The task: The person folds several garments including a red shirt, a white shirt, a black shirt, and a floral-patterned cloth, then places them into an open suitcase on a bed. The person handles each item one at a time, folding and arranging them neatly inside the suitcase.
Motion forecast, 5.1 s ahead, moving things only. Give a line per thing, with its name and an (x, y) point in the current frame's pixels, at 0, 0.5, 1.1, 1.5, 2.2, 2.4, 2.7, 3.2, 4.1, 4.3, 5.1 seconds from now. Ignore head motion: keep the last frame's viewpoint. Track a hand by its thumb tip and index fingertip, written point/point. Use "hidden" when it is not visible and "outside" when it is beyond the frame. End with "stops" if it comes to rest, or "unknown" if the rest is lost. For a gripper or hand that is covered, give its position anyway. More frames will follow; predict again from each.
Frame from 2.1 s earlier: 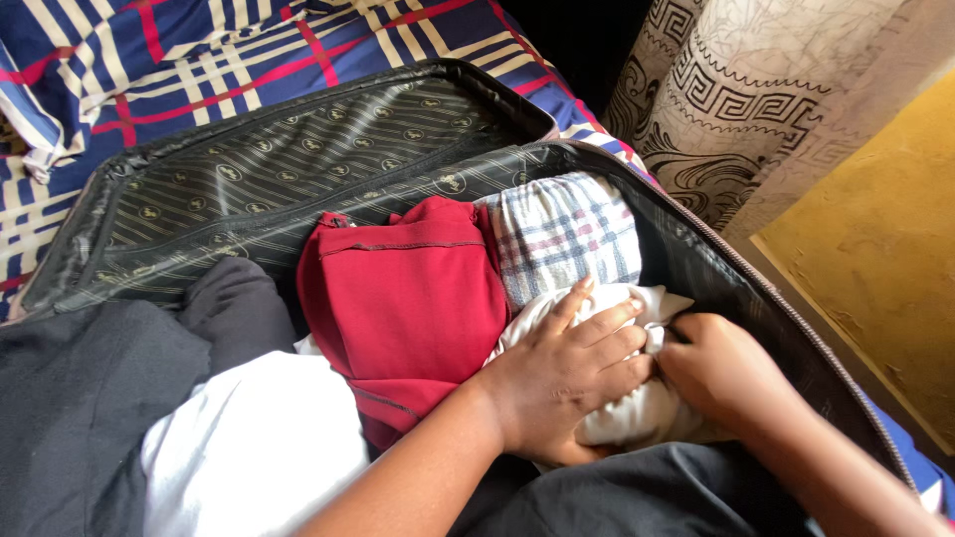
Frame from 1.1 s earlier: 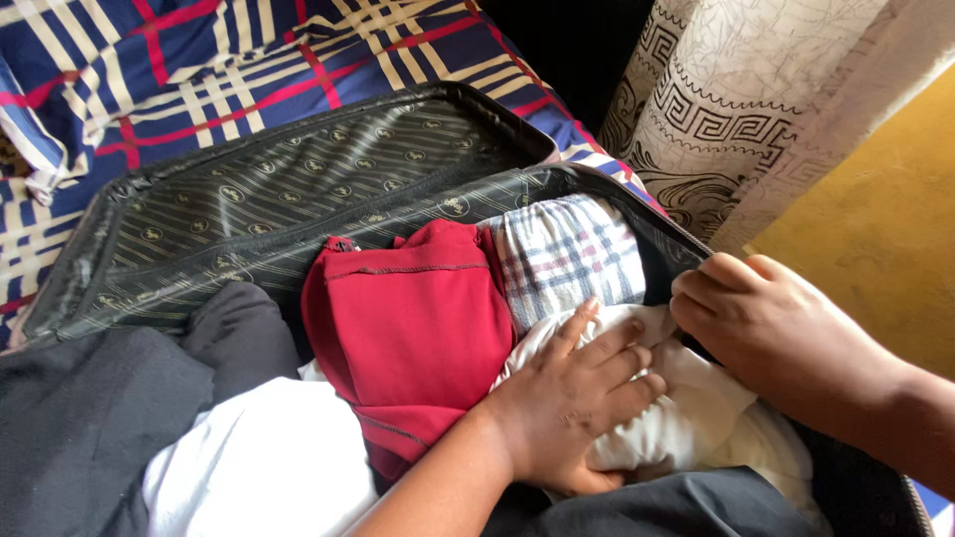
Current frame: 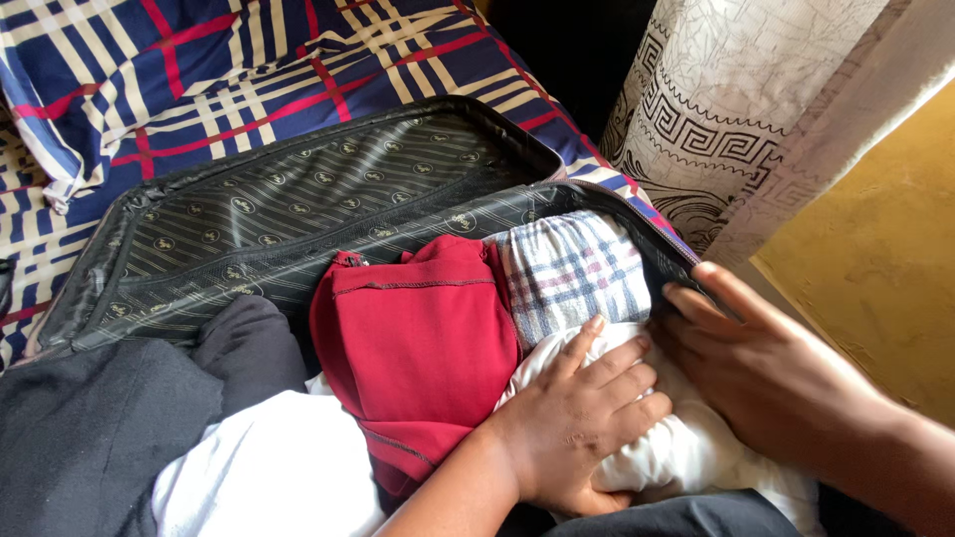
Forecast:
cream-white folded garment: (642, 418) (642, 417) (637, 436) (637, 431) (675, 420) (670, 418) (630, 424) (636, 421) (644, 408) stops
black suitcase strap with buckle: hidden hidden hidden hidden (757, 272) (815, 242) (860, 160) (782, 256) (747, 283) (737, 291) (737, 291)
left hand: (626, 501)/(661, 403) (627, 506)/(658, 397) (627, 484)/(643, 399) (626, 500)/(642, 401) (706, 420)/(691, 367) (732, 435)/(707, 353) (713, 412)/(674, 401) (729, 398)/(742, 311) (643, 401)/(643, 320) (545, 465)/(573, 374) (582, 424)/(593, 347)
right hand: (704, 374)/(659, 316) (667, 343)/(649, 322) (665, 387)/(644, 335) (647, 370)/(662, 354) (724, 320)/(741, 250) (756, 240)/(736, 250) (839, 129)/(792, 170) (766, 257)/(767, 288) (723, 386)/(733, 296) (616, 471)/(612, 348) (666, 361)/(684, 299)

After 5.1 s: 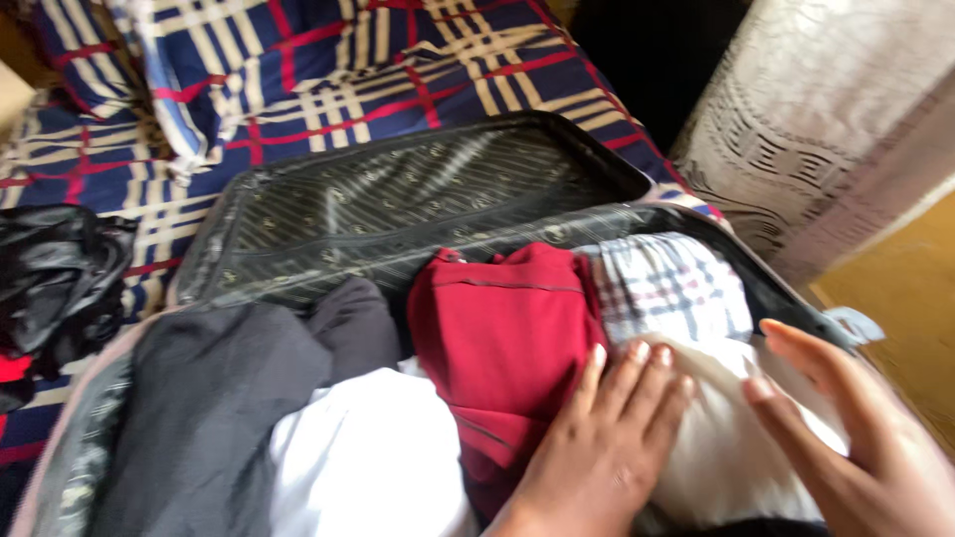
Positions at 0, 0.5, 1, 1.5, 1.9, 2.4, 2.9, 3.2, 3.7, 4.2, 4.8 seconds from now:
left hand: (658, 443)/(682, 367) (451, 336)/(335, 207) outside outside (12, 405)/outside outside/(9, 365) outside unknown
right hand: (754, 393)/(778, 332) (476, 297)/(532, 181) outside/(35, 202) outside (2, 401)/outside (54, 328)/(76, 342) outside unknown

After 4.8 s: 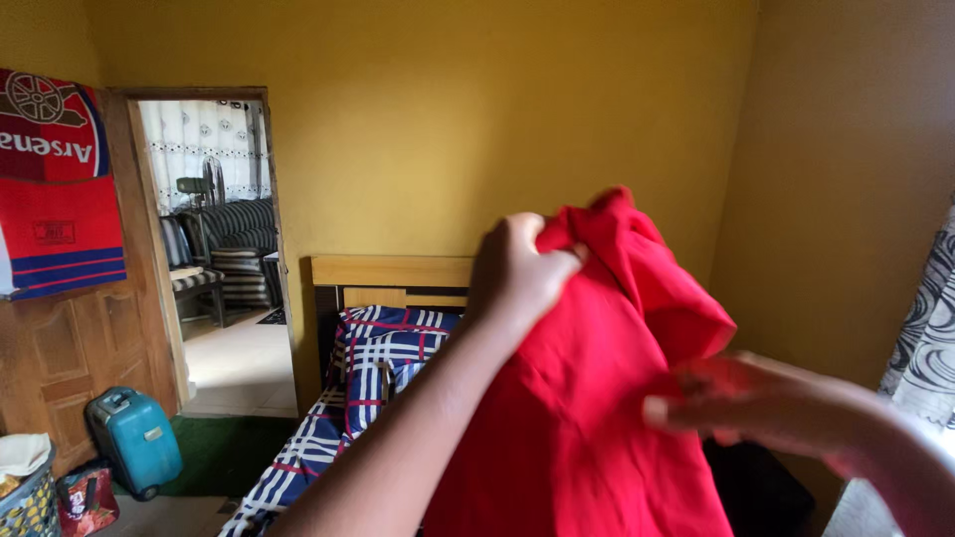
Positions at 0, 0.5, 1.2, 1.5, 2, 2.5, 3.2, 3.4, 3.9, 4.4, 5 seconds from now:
bright red garment: (597, 388) (586, 403) (619, 382) (608, 379) (629, 410) (626, 413) (570, 434) (548, 433) (571, 424) (542, 412) (551, 410)
left hand: (579, 250)/(549, 249) (637, 471)/(555, 303) (589, 323)/(573, 258) (663, 368)/(636, 310) (556, 271)/(559, 274) (400, 256)/(412, 260) (569, 276)/(567, 280) (568, 271)/(578, 270) (505, 345)/(496, 313) (500, 300)/(481, 261) (508, 302)/(493, 296)
right hand: (658, 415)/(685, 388) (613, 298)/(590, 299) (632, 311)/(613, 288) (688, 304)/(626, 280) (775, 330)/(723, 330) (858, 312)/(841, 313) (604, 286)/(584, 313) (560, 339)/(561, 318) (653, 303)/(652, 289) (654, 291)/(652, 287) (656, 287)/(641, 295)

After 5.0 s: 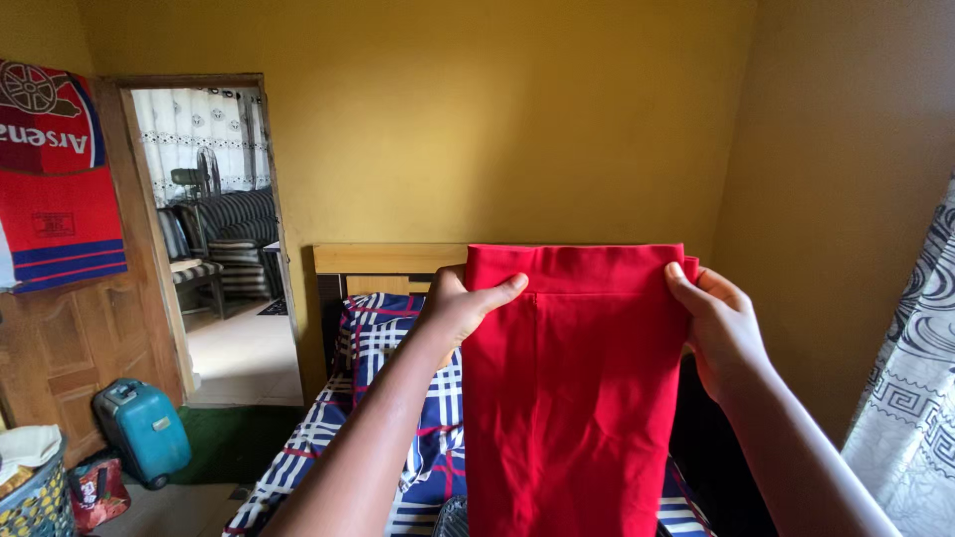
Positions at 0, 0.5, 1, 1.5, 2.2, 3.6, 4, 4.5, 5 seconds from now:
bright red garment: (575, 388) (609, 354) (602, 399) (603, 400) (620, 396) (598, 377) (603, 376) (569, 388) (531, 370)
left hand: (526, 283)/(509, 277) (523, 247)/(519, 252) (523, 308)/(525, 290) (516, 280)/(515, 269) (508, 256)/(500, 287) (478, 233)/(464, 243) (511, 305)/(452, 255) (532, 332)/(519, 347) (565, 358)/(584, 366)
right hand: (674, 266)/(658, 274) (717, 233)/(679, 245) (679, 307)/(664, 304) (695, 315)/(683, 317) (735, 280)/(723, 287) (706, 295)/(716, 268) (667, 280)/(729, 240) (530, 341)/(542, 306) (635, 334)/(633, 359)

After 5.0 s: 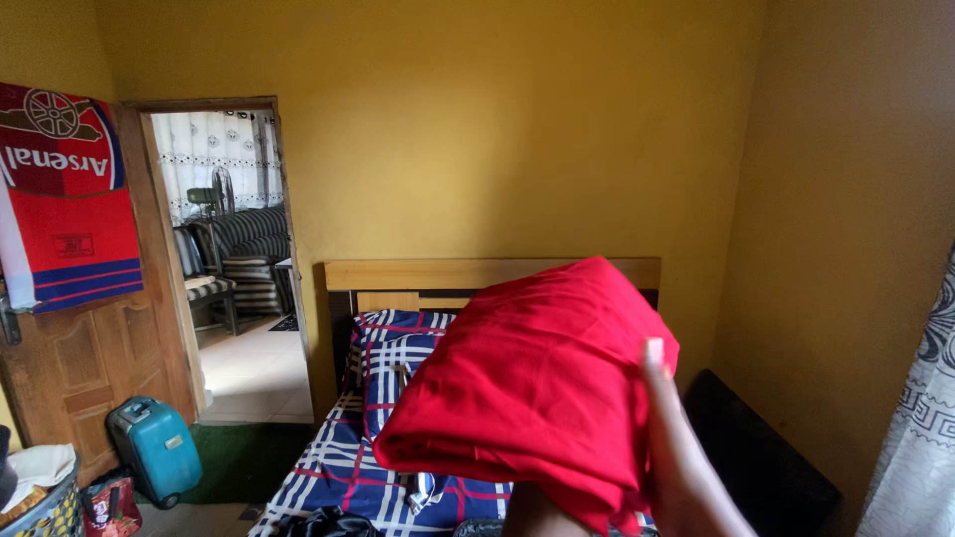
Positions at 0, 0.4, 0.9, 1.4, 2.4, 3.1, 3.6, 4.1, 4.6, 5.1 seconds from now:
bright red garment: (537, 388) (625, 413) (658, 410) (640, 406) (603, 426) (600, 374) (632, 393) (634, 409) (621, 426) (619, 455)
left hand: (572, 376)/(592, 382) (578, 396)/(615, 410) (718, 358)/(662, 298) (595, 348)/(609, 372) (616, 325)/(541, 266) (544, 255)/(533, 267) (547, 289)/(620, 301) (557, 300)/(544, 319) (637, 351)/(614, 336) (614, 348)/(579, 378)
right hand: (644, 349)/(642, 374) (745, 404)/(668, 376) (735, 383)/(661, 361) (723, 385)/(655, 375) (628, 379)/(617, 382) (647, 321)/(630, 343) (684, 314)/(619, 323) (659, 340)/(600, 355) (650, 318)/(642, 364) (612, 355)/(601, 351)

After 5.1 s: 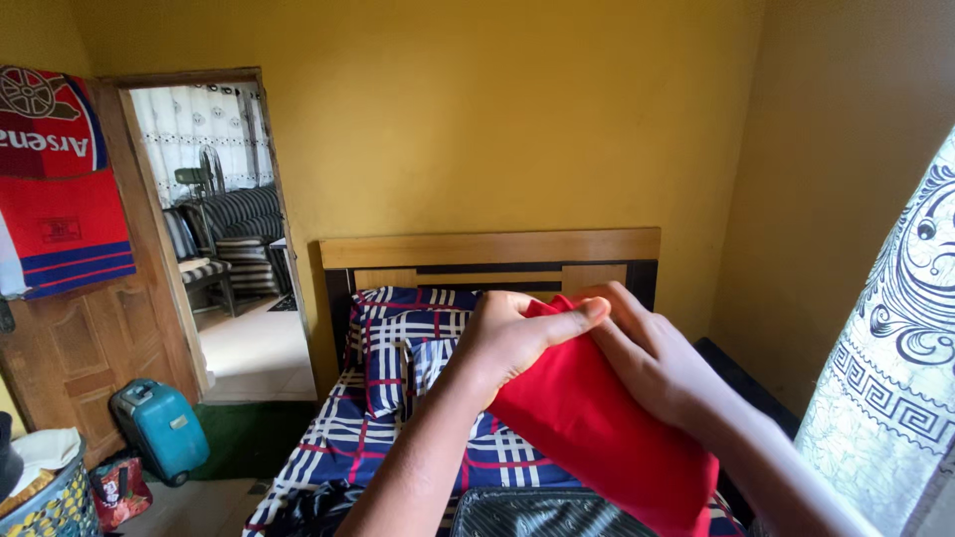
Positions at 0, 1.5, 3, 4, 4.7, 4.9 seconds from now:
bright red garment: (604, 418) outside outside outside outside outside
left hand: (600, 313)/(565, 345) outside outside outside outside outside
right hand: (597, 320)/(587, 317) outside outside outside outside outside

